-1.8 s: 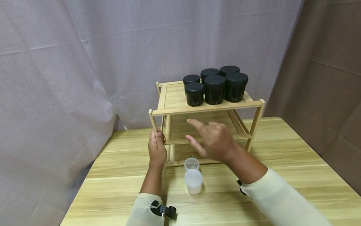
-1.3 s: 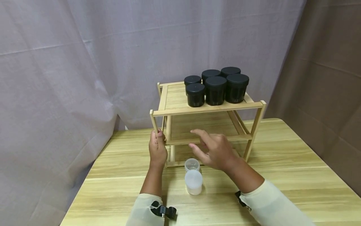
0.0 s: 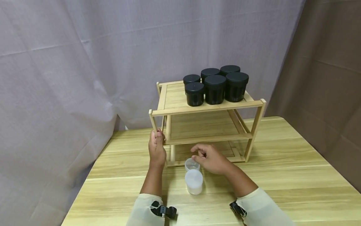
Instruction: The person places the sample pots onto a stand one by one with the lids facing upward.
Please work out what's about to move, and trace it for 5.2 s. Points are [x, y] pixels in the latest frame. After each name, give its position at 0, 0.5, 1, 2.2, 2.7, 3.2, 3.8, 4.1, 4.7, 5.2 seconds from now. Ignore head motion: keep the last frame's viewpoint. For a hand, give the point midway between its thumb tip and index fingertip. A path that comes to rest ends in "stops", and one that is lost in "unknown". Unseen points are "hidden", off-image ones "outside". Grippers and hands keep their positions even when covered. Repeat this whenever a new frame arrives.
small clear plastic pot: [192, 165] [192, 165] [192, 165] [192, 165] [193, 165] [193, 165] [196, 164] [198, 162] [199, 160] [199, 159]
right hand: [197, 155] [200, 156] [202, 161] [201, 164] [200, 165] [200, 166] [203, 163] [205, 163] [206, 162] [206, 160]

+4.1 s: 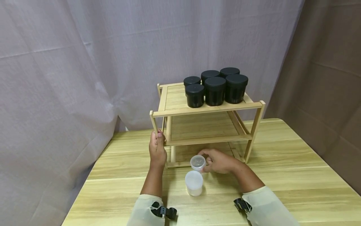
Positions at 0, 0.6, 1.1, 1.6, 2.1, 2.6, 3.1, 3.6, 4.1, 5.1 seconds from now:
small clear plastic pot: [198, 163] [199, 161] [199, 160] [200, 157] [198, 158] [198, 154] [199, 147] [192, 145] [184, 133] [176, 104]
right hand: [205, 164] [206, 162] [206, 161] [206, 159] [206, 158] [204, 154] [206, 147] [197, 145] [191, 134] [184, 103]

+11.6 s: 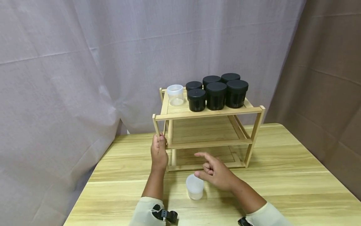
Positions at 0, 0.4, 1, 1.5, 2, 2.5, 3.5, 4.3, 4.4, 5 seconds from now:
frosted white plastic pot: [195, 186] [195, 186] [195, 186] [195, 187] [195, 187] [196, 187] [195, 184] [193, 182] [194, 182] [194, 179]
right hand: [200, 163] [200, 171] [203, 181] [202, 183] [202, 184] [203, 185] [202, 182] [201, 181] stops

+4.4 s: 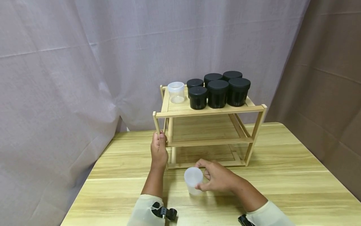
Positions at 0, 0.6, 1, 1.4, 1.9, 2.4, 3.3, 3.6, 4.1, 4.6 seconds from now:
frosted white plastic pot: [194, 180] [194, 178] [195, 176] [196, 174] [196, 174] [196, 170] [195, 158] [195, 153] [191, 145] [185, 134]
right hand: [201, 179] [202, 176] [202, 175] [203, 173] [203, 173] [203, 170] [203, 157] [202, 151] [198, 143] [193, 132]

